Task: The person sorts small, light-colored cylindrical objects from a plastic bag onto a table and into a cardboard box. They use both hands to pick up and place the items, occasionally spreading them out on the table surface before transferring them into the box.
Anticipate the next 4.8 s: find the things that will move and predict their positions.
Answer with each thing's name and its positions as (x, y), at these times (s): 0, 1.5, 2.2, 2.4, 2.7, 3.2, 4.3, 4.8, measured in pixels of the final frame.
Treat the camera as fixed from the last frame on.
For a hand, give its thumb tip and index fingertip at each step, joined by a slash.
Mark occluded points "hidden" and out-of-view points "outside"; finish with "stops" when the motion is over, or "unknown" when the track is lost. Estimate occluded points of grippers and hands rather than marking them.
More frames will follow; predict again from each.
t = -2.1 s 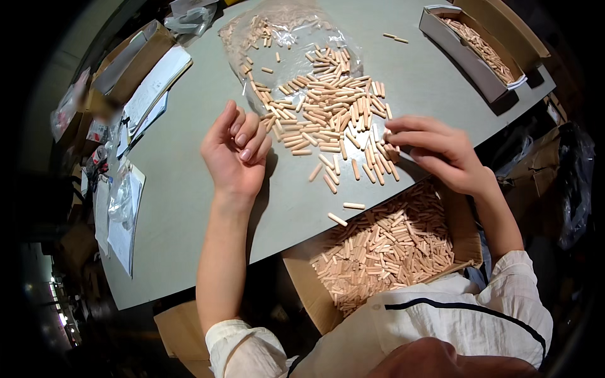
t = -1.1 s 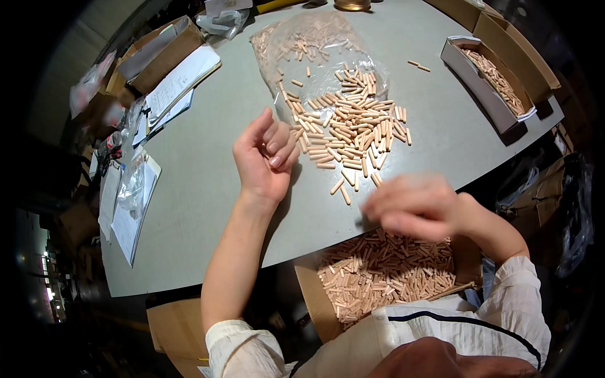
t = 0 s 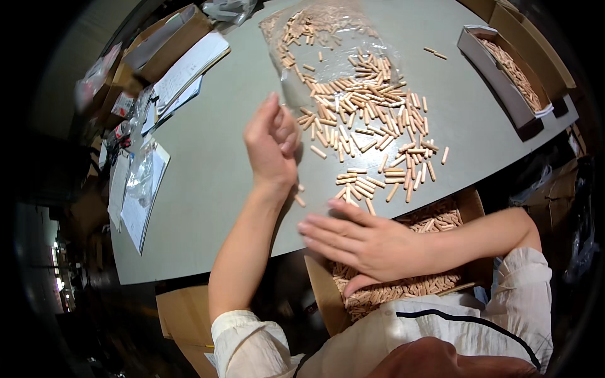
pile of wooden dowels: (378, 142) (387, 131) stops
left hand: (270, 94)/(271, 124) (277, 96)/(276, 127) (267, 93)/(264, 124) (272, 94)/(268, 123) (295, 97)/(293, 128) (335, 120)/(339, 151) (234, 101)/(237, 100) (238, 101)/(244, 98)
right hand: (347, 293)/(312, 230) (422, 175)/(435, 113) (462, 159)/(452, 142) (439, 168)/(437, 157) (421, 168)/(428, 160) (370, 144)/(356, 126) (469, 171)/(447, 139) (458, 219)/(440, 202)

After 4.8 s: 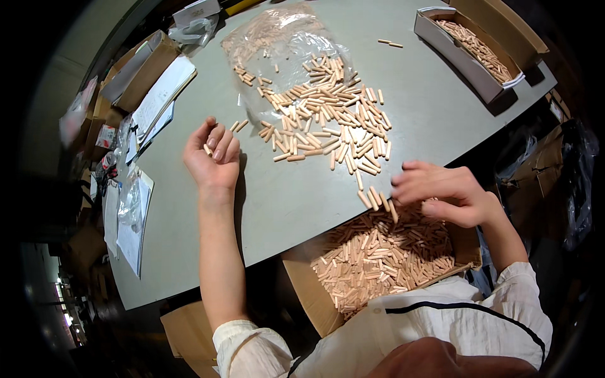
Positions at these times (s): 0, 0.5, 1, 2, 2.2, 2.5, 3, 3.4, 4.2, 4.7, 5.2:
pile of wooden dowels: (333, 125) (326, 130) (319, 137) (319, 137) (319, 137) (319, 137) (324, 123) (321, 119) (321, 119) (321, 119) (327, 109)
handful of wooden dowels: (208, 149) (212, 149) (215, 144) (218, 143) (218, 143) (219, 142) (216, 144) (217, 146) hidden hidden hidden
left hand: (204, 123)/(209, 121) (210, 121)/(216, 117) (212, 119)/(219, 113) (307, 144)/(320, 158) (263, 117)/(282, 145) (208, 115)/(216, 132) (207, 112)/(214, 131) (208, 114)/(215, 131) (188, 118)/(196, 135) (149, 150)/(159, 160) (161, 132)/(171, 147)
right hand: (427, 206)/(406, 191) (384, 204)/(370, 139) (416, 132)/(396, 129) (330, 147)/(334, 138) (308, 151)/(302, 133) (288, 282)/(254, 231) (339, 239)/(332, 177) (392, 254)/(375, 207) (379, 68)/(371, 53) (256, 243)/(225, 190) (242, 187)/(256, 118)

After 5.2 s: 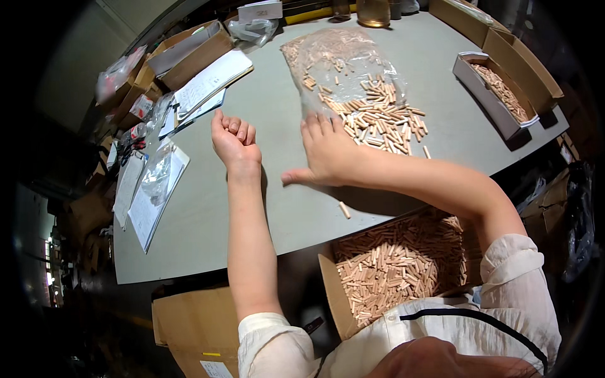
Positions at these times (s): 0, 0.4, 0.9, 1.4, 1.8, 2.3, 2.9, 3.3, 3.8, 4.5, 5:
pile of wooden dowels: (380, 125) (399, 125) (400, 147) (385, 156) (400, 152) (396, 142) (396, 146) (397, 151) (402, 155) (398, 142) (398, 142)
left hand: (218, 108)/(225, 125) (293, 104)/(296, 127) (371, 121)/(372, 152) (305, 87)/(315, 112) (313, 88)/(330, 105) (318, 90)/(333, 107) (326, 96)/(343, 108) (337, 101)/(352, 114) (287, 85)/(305, 92) (181, 150)/(182, 148) (189, 148)/(191, 143)
right hand: (287, 180)/(311, 120) (365, 199)/(368, 145) (431, 122)/(421, 104) (399, 187)/(381, 143) (368, 272)/(340, 205) (382, 236)/(365, 176) (371, 204)/(361, 149) (386, 219)/(378, 159) (366, 280)/(342, 221) (287, 245)/(260, 224) (280, 178)/(272, 175)

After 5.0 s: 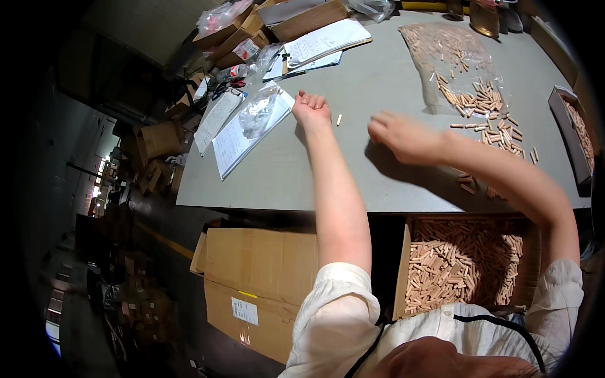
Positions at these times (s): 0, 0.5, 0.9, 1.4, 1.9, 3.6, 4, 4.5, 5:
pile of wooden dowels: (496, 142) (496, 142) (496, 142) (502, 159) (501, 153) (491, 150) (489, 157) (486, 162) (482, 168)
left hand: (295, 95)/(299, 89) (297, 88)/(298, 87) (335, 58)/(345, 60) (396, 65)/(405, 74) (409, 72)/(416, 81) (417, 77)/(422, 85) (419, 77)/(423, 85) (443, 88)/(442, 94) (473, 111)/(469, 124)
right hand: (386, 144)/(380, 138) (382, 148)/(366, 138) (481, 193)/(470, 188) (523, 196)/(521, 167) (514, 248)/(510, 198) (516, 175)/(507, 149) (507, 224)/(499, 170) (494, 150)/(488, 136) (483, 143)/(486, 136)

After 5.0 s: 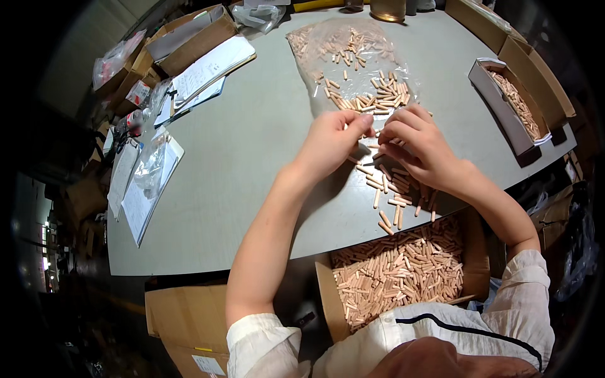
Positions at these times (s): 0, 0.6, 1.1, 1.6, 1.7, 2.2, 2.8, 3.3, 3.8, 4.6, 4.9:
pile of wooden dowels: (389, 180) (399, 162) (396, 168) (400, 170) (399, 170) (400, 169) (399, 174) (403, 173) (392, 171) stops
left hand: (369, 116)/(367, 131) (290, 81)/(307, 87) (291, 87)/(297, 97) (278, 85)/(281, 109) (279, 85)/(283, 109) (293, 89)/(296, 101) (286, 86)/(284, 109) (282, 81)/(280, 111) (294, 84)/(291, 111) unknown
right hand: (386, 150)/(389, 142) (428, 115)/(416, 99) (441, 146)/(404, 140) (442, 201)/(429, 152) (438, 222)/(425, 166) (433, 202)/(423, 149) (456, 158)/(442, 134) (458, 178)/(437, 157) (473, 239)/(452, 241) (435, 209)/(428, 195) (441, 201)/(431, 187)

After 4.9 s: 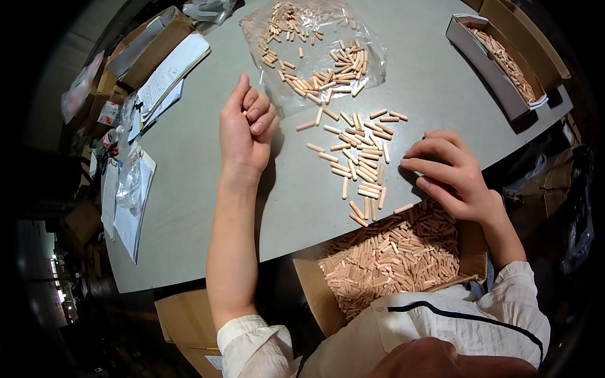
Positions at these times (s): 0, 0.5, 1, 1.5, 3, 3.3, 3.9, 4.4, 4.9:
handful of wooden dowels: hidden (245, 112) hidden hidden (252, 114) (252, 117) (260, 119) (274, 117) hidden
right hand: (424, 180)/(411, 166) (407, 179)/(395, 168) (398, 162)/(400, 156) (403, 152)/(403, 145) (394, 171)/(366, 147) (423, 204)/(386, 194) (404, 185)/(386, 168) (385, 173)/(391, 169) (387, 168)/(385, 159)

